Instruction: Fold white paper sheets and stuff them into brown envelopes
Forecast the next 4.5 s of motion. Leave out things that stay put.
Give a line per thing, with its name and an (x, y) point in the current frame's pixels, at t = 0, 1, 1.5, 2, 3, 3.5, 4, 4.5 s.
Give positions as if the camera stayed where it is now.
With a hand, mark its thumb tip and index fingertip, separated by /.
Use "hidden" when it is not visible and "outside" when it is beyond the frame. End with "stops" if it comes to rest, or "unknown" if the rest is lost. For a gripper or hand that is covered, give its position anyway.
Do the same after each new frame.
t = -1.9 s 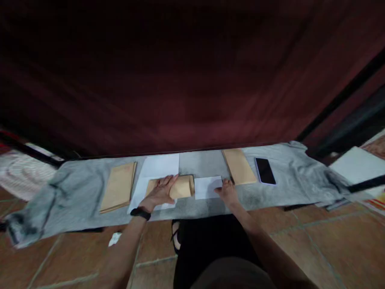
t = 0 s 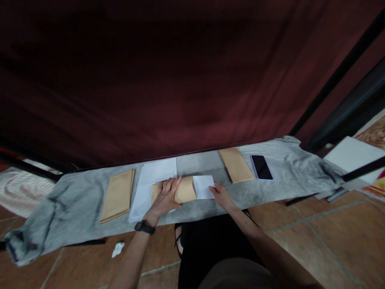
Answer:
brown envelope: (177, 190) (190, 191) (191, 191) (206, 176) (201, 180) stops
folded white paper: (201, 187) (209, 186) hidden hidden hidden hidden hidden hidden
left hand: (179, 204)/(180, 178) (193, 205)/(195, 179) (193, 203)/(197, 179) (203, 194)/(197, 189) (195, 198)/(193, 191) (206, 172)/(204, 164) (208, 180)/(209, 171) (208, 203)/(208, 193)
right hand: (208, 187)/(206, 189) (209, 191)/(207, 197) (213, 192)/(212, 183) (216, 189)/(215, 189) (215, 201)/(209, 192) stops

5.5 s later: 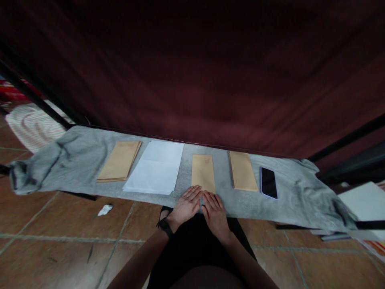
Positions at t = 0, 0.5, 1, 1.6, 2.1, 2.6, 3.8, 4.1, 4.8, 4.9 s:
left hand: (198, 202)/(205, 193) (203, 208)/(204, 193) (203, 210)/(203, 193) (204, 210)/(203, 193) (204, 209)/(205, 193) (208, 207)/(210, 192) (210, 198)/(212, 185) (211, 183)/(213, 171) (213, 166)/(212, 158) (213, 168)/(213, 160)
right hand: (204, 208)/(201, 195) (205, 207)/(202, 195) (211, 207)/(209, 195) (215, 199)/(211, 190) (214, 190)/(214, 189) (216, 190)/(215, 186) (212, 204)/(208, 192) stops

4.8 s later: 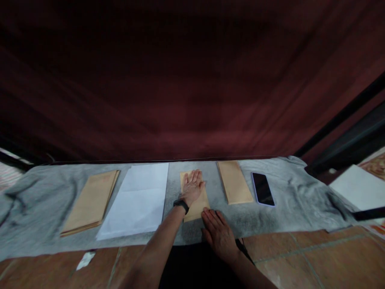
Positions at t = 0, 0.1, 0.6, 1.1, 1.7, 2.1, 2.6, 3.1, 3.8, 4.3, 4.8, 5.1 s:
left hand: (204, 183)/(201, 173) (204, 185)/(202, 175) (206, 222)/(206, 205) (198, 237)/(196, 217) (197, 237)/(199, 218) (196, 238)/(193, 219) (197, 238)/(196, 218) (199, 232)/(200, 213) (202, 191)/(200, 180) (203, 192)/(204, 182) (203, 209)/(208, 198) (201, 212)/(205, 200)

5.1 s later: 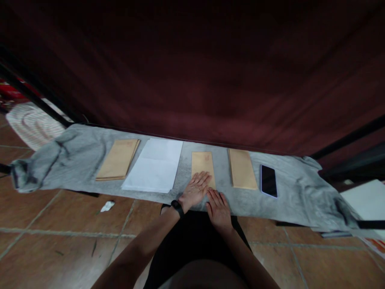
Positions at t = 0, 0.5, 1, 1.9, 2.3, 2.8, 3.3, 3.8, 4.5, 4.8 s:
left hand: (207, 187)/(211, 178) (196, 193)/(199, 180) (195, 192)/(195, 182) (208, 185)/(202, 170) (204, 183)/(198, 173) (200, 190)/(193, 176) (197, 183)/(198, 175) (204, 164)/(204, 156) (208, 176)/(212, 168) (209, 183)/(213, 175)
right hand: (208, 204)/(207, 192) (209, 203)/(209, 191) (206, 203)/(204, 191) (211, 190)/(207, 183) (213, 187)/(210, 189) (210, 194)/(206, 196) (206, 203)/(203, 191) stops

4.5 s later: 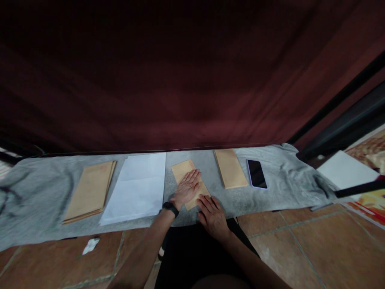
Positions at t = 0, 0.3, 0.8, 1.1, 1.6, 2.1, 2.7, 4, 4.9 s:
left hand: (199, 184)/(201, 174) (201, 191)/(204, 181) (205, 206)/(209, 194) (205, 214)/(207, 201) (207, 216)/(209, 202) (208, 216)/(210, 201) (208, 217)/(209, 201) (203, 216)/(205, 202) (193, 220)/(196, 206)
right hand: (201, 213)/(196, 202) (201, 213)/(197, 202) (210, 206)/(204, 200) (202, 199)/(196, 193) (196, 185)/(192, 177) (192, 176)/(191, 168) (186, 184)/(181, 176) (194, 191)/(190, 181) (202, 211)/(196, 200)

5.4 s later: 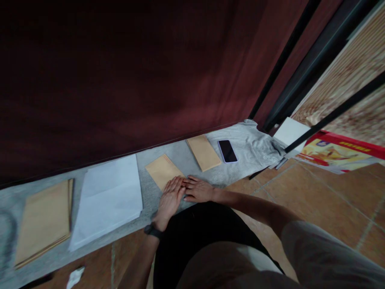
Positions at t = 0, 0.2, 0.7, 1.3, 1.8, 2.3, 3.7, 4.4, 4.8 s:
brown envelope: (166, 173) (165, 173) (167, 178) (168, 179) (168, 178) (166, 177) (204, 151) stops
left hand: (183, 190)/(183, 179) (182, 184)/(183, 174) (174, 173)/(174, 164) (168, 169)/(164, 160) (159, 166)/(158, 163) unknown
right hand: (185, 201)/(180, 193) (185, 202)/(178, 195) (185, 202)/(177, 196) (186, 201)/(177, 196) (185, 200)/(176, 194) (189, 182)/(185, 172) (219, 159)/(219, 156) (187, 233)/(178, 234) (193, 224)/(185, 223)

